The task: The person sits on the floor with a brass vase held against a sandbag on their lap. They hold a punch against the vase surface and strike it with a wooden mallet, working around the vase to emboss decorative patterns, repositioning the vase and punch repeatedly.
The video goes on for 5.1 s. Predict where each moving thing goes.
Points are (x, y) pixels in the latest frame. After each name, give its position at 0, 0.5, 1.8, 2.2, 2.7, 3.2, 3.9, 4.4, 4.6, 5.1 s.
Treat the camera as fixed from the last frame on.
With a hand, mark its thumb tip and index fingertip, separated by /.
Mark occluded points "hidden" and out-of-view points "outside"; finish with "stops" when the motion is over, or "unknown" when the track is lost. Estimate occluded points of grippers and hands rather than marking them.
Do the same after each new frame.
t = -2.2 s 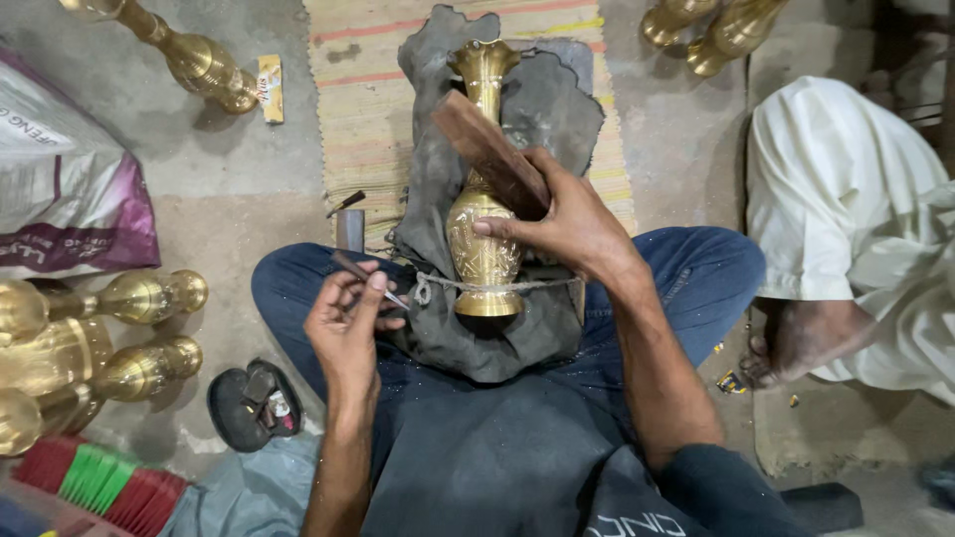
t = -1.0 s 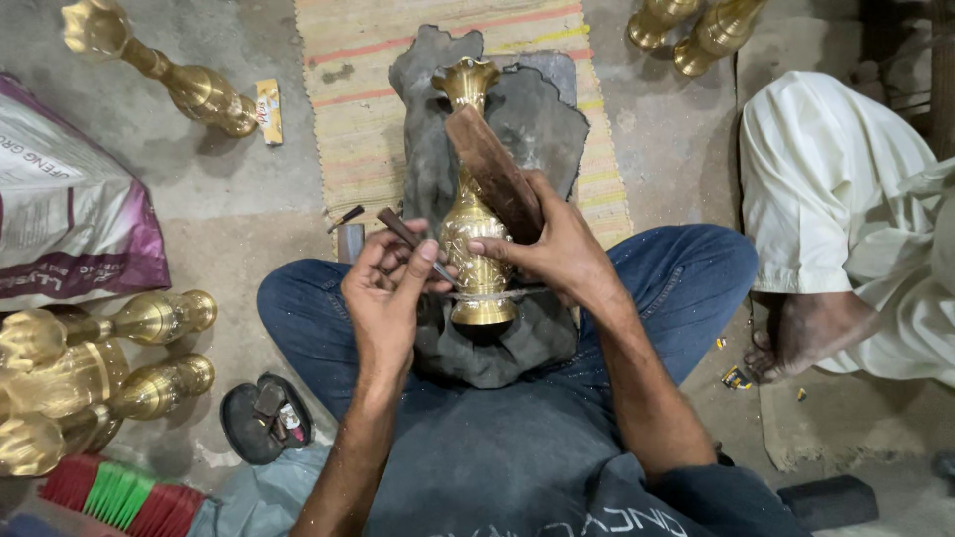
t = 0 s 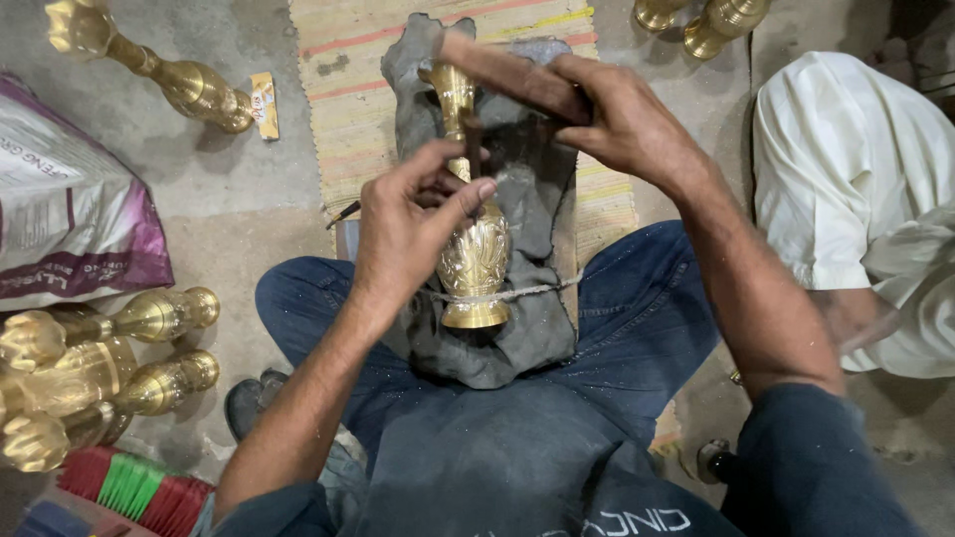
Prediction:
wooden block mallet: (519, 79) (521, 59) (575, 55) (528, 74) (572, 72) (514, 104) (582, 36) (543, 64) (534, 60) (561, 73)
right hand: (554, 138)/(555, 87) (547, 97)/(568, 65) (551, 107)/(569, 77) (566, 118)/(579, 92) (561, 123)/(577, 83) (560, 122)/(581, 92) (551, 76)/(578, 72) (566, 113)/(573, 82) (562, 106)/(575, 71) (563, 83)/(585, 66)

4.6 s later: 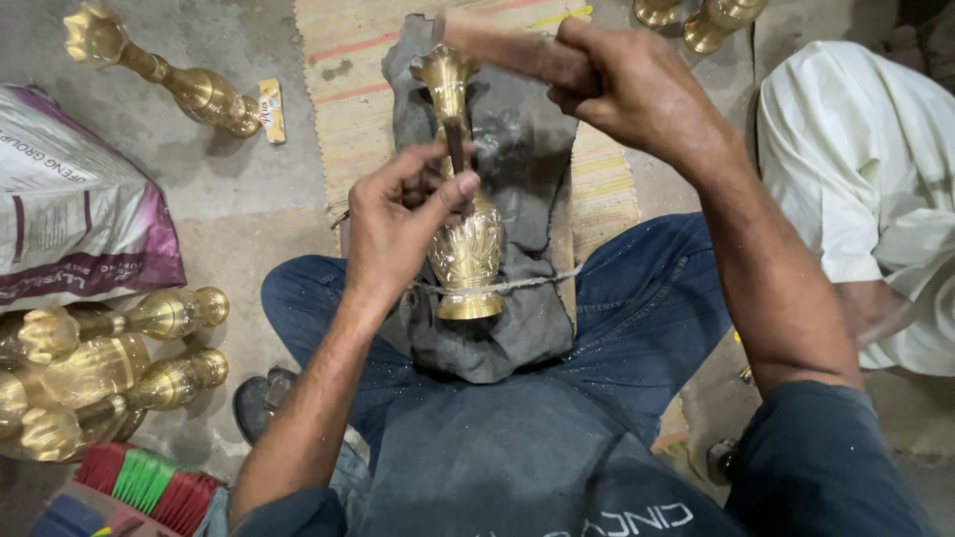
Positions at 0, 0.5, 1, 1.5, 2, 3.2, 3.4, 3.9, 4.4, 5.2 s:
dark metal punch: (457, 160) (459, 167) (443, 144) (478, 156) (478, 156) (490, 156) (491, 157) (492, 156) (462, 172) (466, 204)
wooden block mallet: (530, 57) (556, 68) (554, 34) (552, 74) (537, 103) (618, 68) (599, 56) (604, 61) (566, 102) (536, 113)
left hand: (471, 180)/(466, 147) (473, 194)/(458, 161) (464, 171)/(458, 139) (484, 178)/(486, 149) (484, 177)/(490, 147) (493, 180)/(485, 146) (493, 180)/(489, 147) (496, 177)/(494, 146) (477, 199)/(466, 162) (476, 232)/(463, 196)
right hand: (560, 102)/(571, 66) (558, 78)/(580, 60) (560, 90)/(588, 51) (564, 108)/(589, 79) (565, 129)/(584, 99) (572, 99)/(585, 88) (571, 124)/(585, 110) (574, 125)/(588, 109) (574, 151)/(602, 127) (574, 134)/(591, 81)

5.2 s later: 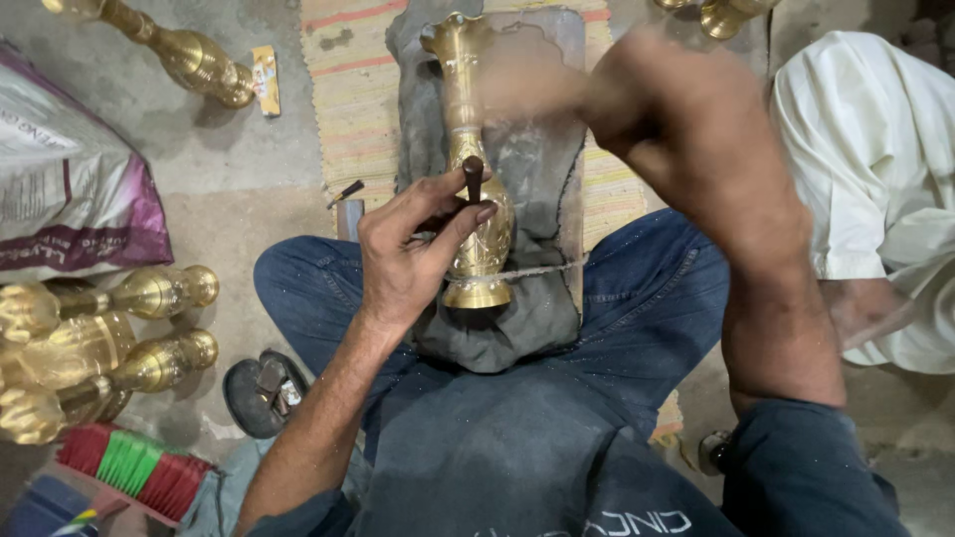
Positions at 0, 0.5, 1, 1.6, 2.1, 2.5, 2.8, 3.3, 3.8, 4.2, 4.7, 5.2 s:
wooden block mallet: (555, 90) (546, 126) (545, 93) (566, 92) (601, 64) (563, 87) (557, 94) (653, 60) (541, 100) (612, 67) (619, 60) (541, 120)
right hand: (593, 115)/(616, 57) (607, 132)/(624, 91) (599, 114)/(630, 66) (600, 125)/(622, 83) (595, 127)/(617, 95) (606, 125)/(621, 93) (585, 135)/(616, 94) (605, 104)/(635, 80) (589, 121)/(624, 88) (590, 123)/(618, 97) (596, 102)/(628, 65) (598, 122)/(618, 95)

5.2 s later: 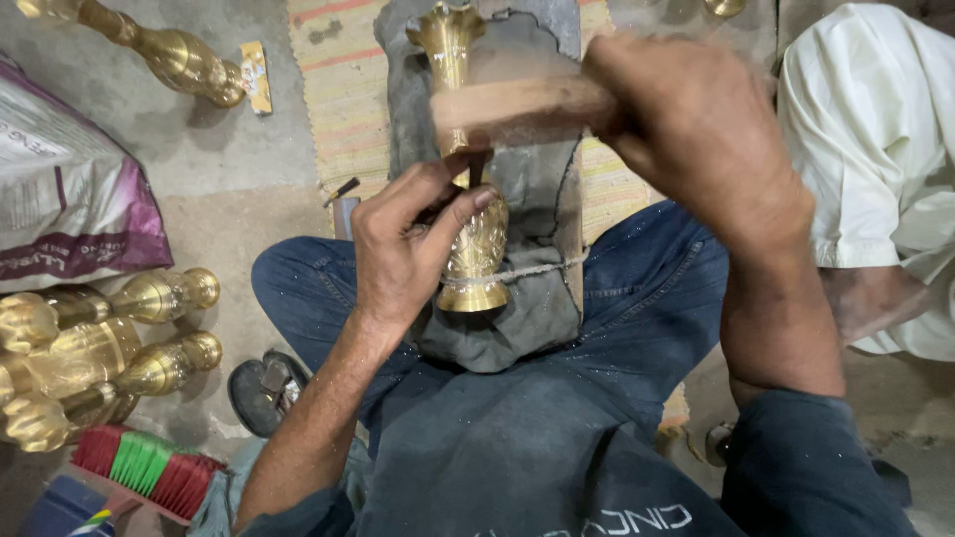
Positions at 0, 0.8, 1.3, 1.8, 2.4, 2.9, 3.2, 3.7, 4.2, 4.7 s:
dark metal punch: (476, 173) (481, 168) (468, 170) (470, 163) (470, 161) (475, 186) (514, 185) (518, 185) stops
wooden block mallet: (534, 110) (582, 62) (537, 101) (538, 93) (539, 62) (538, 168) (570, 162) (619, 154) (652, 156) (689, 145)
left hand: (485, 199)/(468, 162) (486, 200)/(471, 165) (481, 193)/(456, 153) (482, 192)/(463, 147) (481, 192)/(459, 152) (481, 210)/(469, 165) (510, 221)/(514, 176) (514, 219)/(519, 170) stops
right hand: (594, 110)/(615, 81) (602, 118)/(619, 82) (598, 90)/(608, 60) (608, 112)/(618, 69) (592, 103)/(613, 61) (583, 204)/(595, 155) (589, 227)/(613, 182) (636, 199)/(661, 173) (641, 189)/(672, 174) (636, 197)/(675, 180)

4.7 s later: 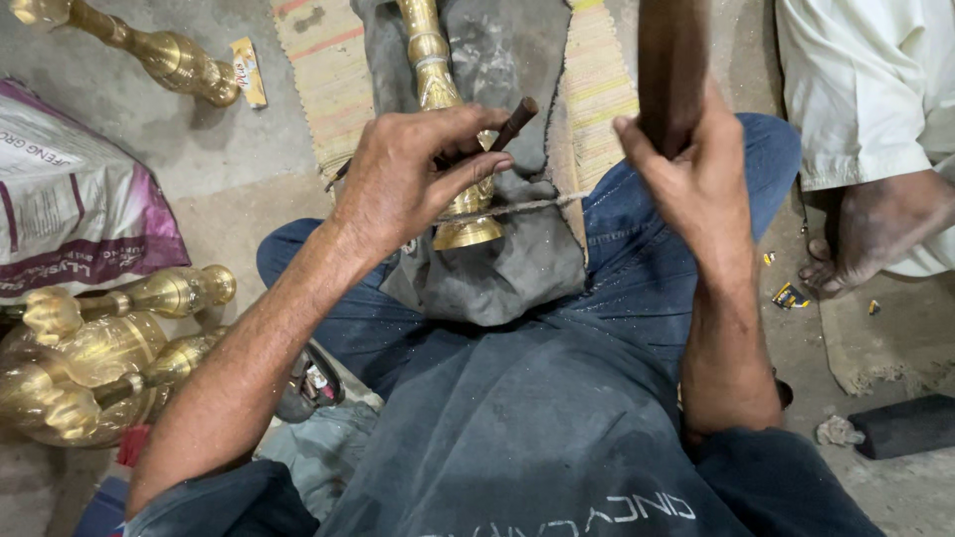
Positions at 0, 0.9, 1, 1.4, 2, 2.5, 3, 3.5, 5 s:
wooden block mallet: (673, 67) (679, 72) (590, 111) (701, 73) (588, 111) (588, 100) (597, 94) (606, 80) (614, 62)
right hand: (626, 134)/(663, 106) (626, 135)/(654, 118) (628, 143)/(642, 125) (626, 115)/(657, 126) (621, 138)/(647, 117) (647, 139)/(645, 111) (616, 131)/(643, 105) (630, 121)/(659, 90) (626, 118)/(648, 82)

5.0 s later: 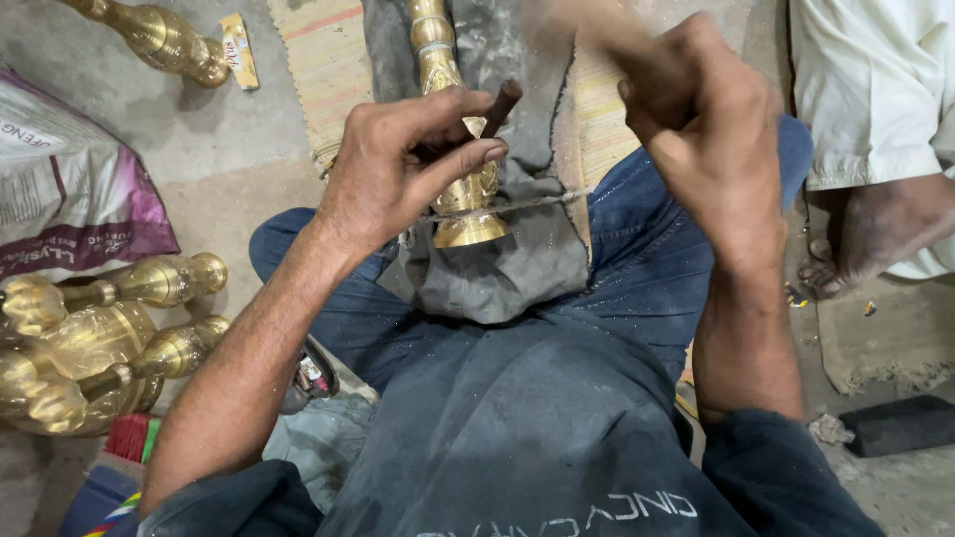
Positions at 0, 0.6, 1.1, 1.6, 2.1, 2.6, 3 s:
dark metal punch: (495, 118) (490, 122) (487, 118) (490, 113) (481, 115) (473, 103) (469, 109)
wooden block mallet: (627, 48) (586, 78) (584, 70) (581, 46) (570, 51) (637, 17) (533, 35)
left hand: (496, 158)/(489, 109) (495, 151)/(488, 103) (489, 148)/(483, 104) (491, 145)/(481, 104) (488, 142)/(477, 105) (484, 140)/(460, 116) (477, 142)/(452, 118)
right hand: (636, 108)/(662, 70) (642, 99)/(657, 75) (647, 111)/(667, 71) (626, 81)/(653, 48) (659, 83)/(652, 31) (630, 48)/(661, 28) (630, 39)/(640, 13)

